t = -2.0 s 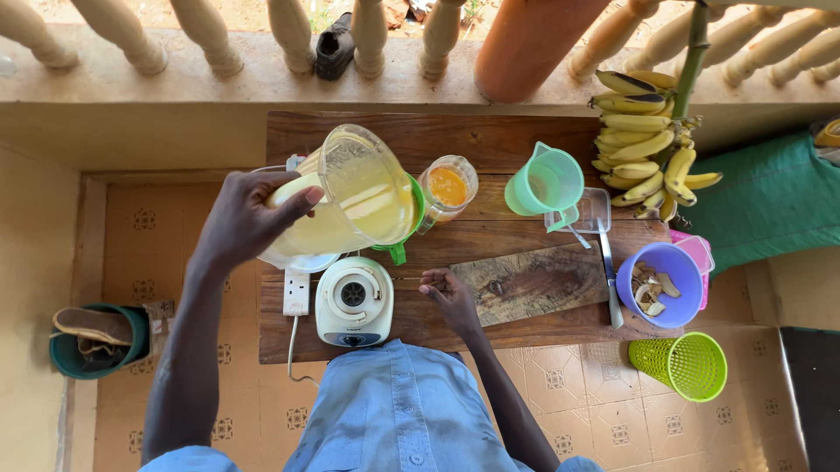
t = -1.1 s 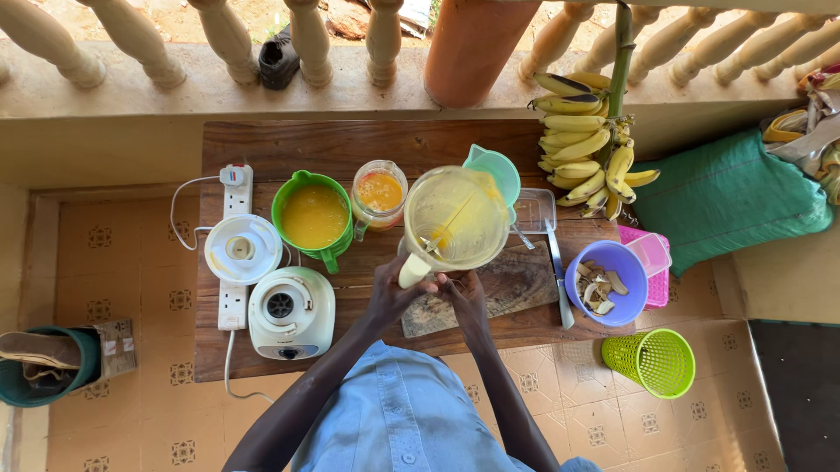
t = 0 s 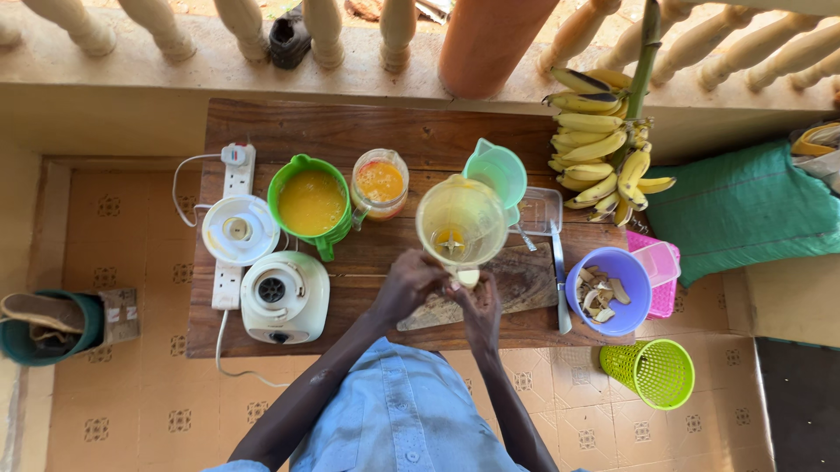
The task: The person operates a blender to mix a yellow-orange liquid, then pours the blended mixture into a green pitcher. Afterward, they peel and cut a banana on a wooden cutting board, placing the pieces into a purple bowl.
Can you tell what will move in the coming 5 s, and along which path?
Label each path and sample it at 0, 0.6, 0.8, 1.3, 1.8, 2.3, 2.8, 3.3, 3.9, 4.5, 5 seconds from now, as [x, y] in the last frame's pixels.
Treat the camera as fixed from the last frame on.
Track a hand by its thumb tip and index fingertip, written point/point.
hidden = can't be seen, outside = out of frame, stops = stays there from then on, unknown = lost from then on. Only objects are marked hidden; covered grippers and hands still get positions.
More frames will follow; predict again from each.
clear blender jar with cream handle: [461, 226] [466, 238] [463, 231] [462, 220] [457, 217] [448, 208] [435, 196] [423, 189] [416, 189] stops
glass jug with red print: [379, 184] [379, 184] [379, 184] [382, 179] [382, 194] [375, 244] [368, 284] [328, 302] [253, 215] [230, 178] [232, 172]
left hand: [447, 286]/[449, 279] [389, 232]/[368, 202] [387, 231]/[369, 204] [393, 216]/[371, 196] [389, 228]/[385, 234] [373, 271]/[364, 279] [357, 311]/[352, 309] [295, 326]/[298, 312] [246, 216]/[225, 216] [263, 193]/[243, 187] [266, 188]/[247, 184]
right hand: [456, 286]/[465, 272] [467, 286]/[481, 266] [465, 279]/[478, 258] [470, 266]/[482, 247] [469, 260]/[477, 246] [463, 250]/[470, 237] [454, 237]/[461, 223] [442, 227]/[449, 212] [431, 230]/[442, 218] stops

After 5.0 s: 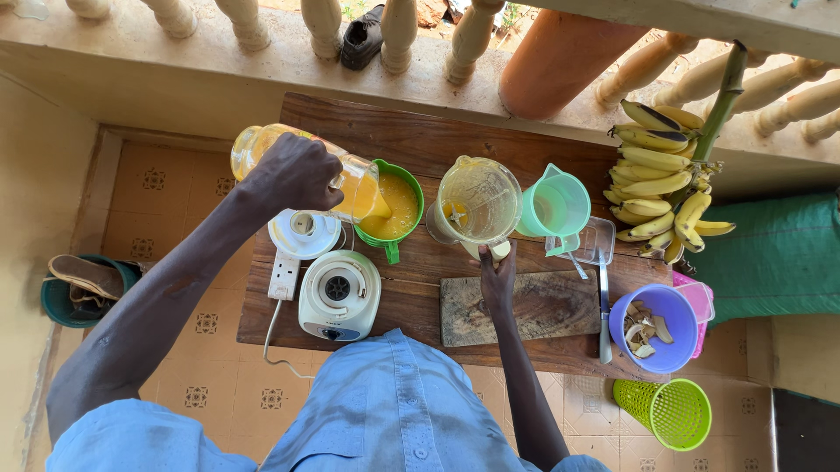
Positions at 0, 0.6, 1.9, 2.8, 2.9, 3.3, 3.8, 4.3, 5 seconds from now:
clear blender jar with cream handle: [474, 203] [474, 204] [471, 210] [471, 210] [471, 210] [471, 210] [471, 210] [471, 210] [504, 238]
glass jug with red print: [308, 172] [307, 176] [298, 195] [283, 183] [274, 176] [279, 180] [320, 209] [383, 224] [424, 214]
bright green plastic pitcher: [391, 206] [391, 206] [385, 205] [372, 180] [367, 169] [366, 147] stops
left hand: [333, 189]/[315, 183] [329, 191]/[311, 185] [287, 197]/[274, 192] [258, 202]/[253, 204] [248, 199]/[249, 198] [255, 206]/[250, 210] [288, 235]/[286, 224] [350, 242]/[345, 237] [404, 233]/[397, 231]
right hand: [482, 246]/[493, 236] [483, 248]/[498, 239] [389, 255]/[397, 248] [366, 229]/[370, 225] [359, 216]/[363, 214] [351, 192]/[354, 187] [414, 262]/[420, 257] [470, 262]/[487, 251] [499, 283]/[509, 271]

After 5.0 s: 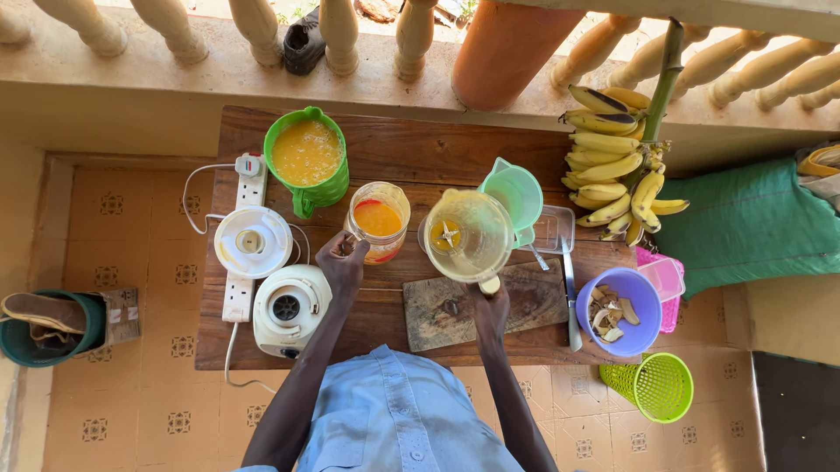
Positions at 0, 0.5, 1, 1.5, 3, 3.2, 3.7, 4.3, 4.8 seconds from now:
clear blender jar with cream handle: [466, 237] [467, 239] [460, 232] [453, 222] [424, 238] [425, 251] [419, 264] [376, 252] [349, 235]
glass jug with red print: [378, 222] [390, 197] [401, 169] [405, 161] [401, 169] stops
left hand: [365, 241]/[359, 240] [378, 220]/[369, 226] [398, 193]/[390, 196] [398, 191]/[377, 178] [389, 274]/[376, 253] [384, 290]/[375, 261] [382, 310]/[371, 281] [375, 309]/[356, 298] [368, 291]/[344, 285]
right hand: [468, 282]/[477, 269] [473, 283]/[478, 274] [464, 277]/[472, 267] [441, 270]/[449, 264] [428, 278]/[436, 269] [429, 276]/[451, 251] [432, 291]/[444, 265] [407, 269]/[406, 257] [398, 302]/[393, 284]

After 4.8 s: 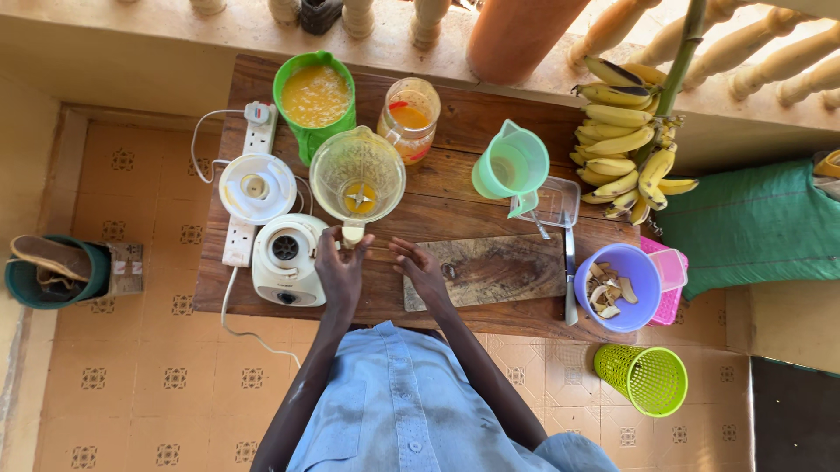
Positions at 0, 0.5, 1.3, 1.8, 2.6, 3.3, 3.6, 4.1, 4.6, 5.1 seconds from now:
wooden cutting board: [484, 271] [484, 271] [483, 272] [478, 270] [458, 274] [455, 268] [458, 268] [465, 275] stops
left hand: [371, 236]/[349, 230] [365, 244]/[344, 225] [434, 323]/[416, 262] [424, 309]/[408, 256] [396, 302]/[383, 252] [392, 301]/[373, 255] [394, 301]/[378, 256] [506, 283]/[501, 246] [635, 240]/[635, 200] [662, 202]/[663, 168]
right hand: [400, 257]/[397, 240] [454, 276]/[452, 261] [545, 281]/[570, 266] [538, 279]/[563, 265] [525, 290]/[546, 283] [514, 316]/[527, 290] [513, 319]/[519, 292] [551, 286]/[558, 269] [657, 232]/[660, 214] [670, 170]/[683, 158]

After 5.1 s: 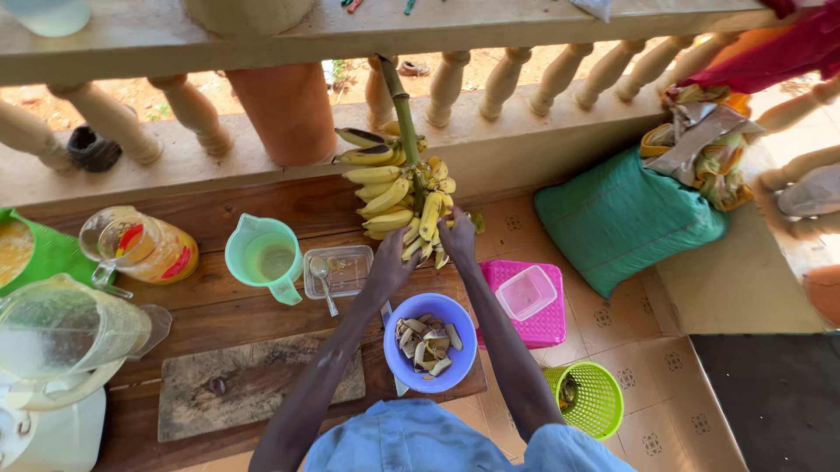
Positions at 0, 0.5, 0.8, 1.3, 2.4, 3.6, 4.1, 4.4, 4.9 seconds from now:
single yellow banana: [429, 215] [432, 205] [434, 203] [440, 215] [417, 255] [308, 355] [297, 365] [290, 370] [309, 375]
left hand: [420, 257]/[409, 226] [432, 242]/[417, 221] [430, 239]/[422, 223] [428, 242]/[419, 226] [399, 265]/[407, 254] [319, 372]/[302, 347] [310, 377]/[297, 347] [300, 380]/[286, 353] [298, 390]/[284, 363]
right hand: [438, 219]/[448, 204] [419, 203]/[444, 196] [422, 200]/[442, 196] [430, 193]/[435, 198] [423, 253]/[423, 238] [334, 376]/[335, 361] [324, 390]/[330, 375] [322, 387]/[327, 374] [342, 382]/[345, 375]

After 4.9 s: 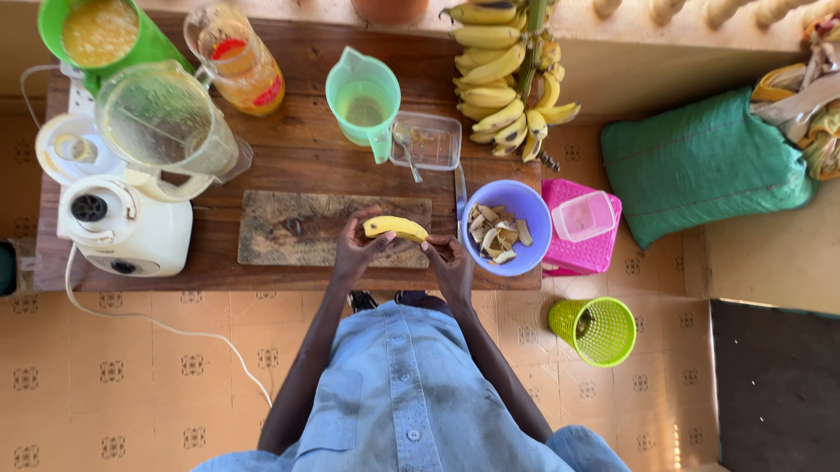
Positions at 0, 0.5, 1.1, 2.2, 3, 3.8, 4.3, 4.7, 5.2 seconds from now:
kitchen knife with pale handle: [461, 203] [461, 203] [454, 229] [445, 219] [394, 226] [386, 219] [385, 218] [386, 223] [384, 216]
right hand: [425, 242]/[427, 238] [445, 275]/[465, 255] [442, 270]/[455, 264] [423, 265]/[436, 266] [395, 273]/[397, 264] [385, 265]/[395, 267] [382, 261]/[393, 266] [380, 268]/[391, 271] [376, 261]/[388, 253]

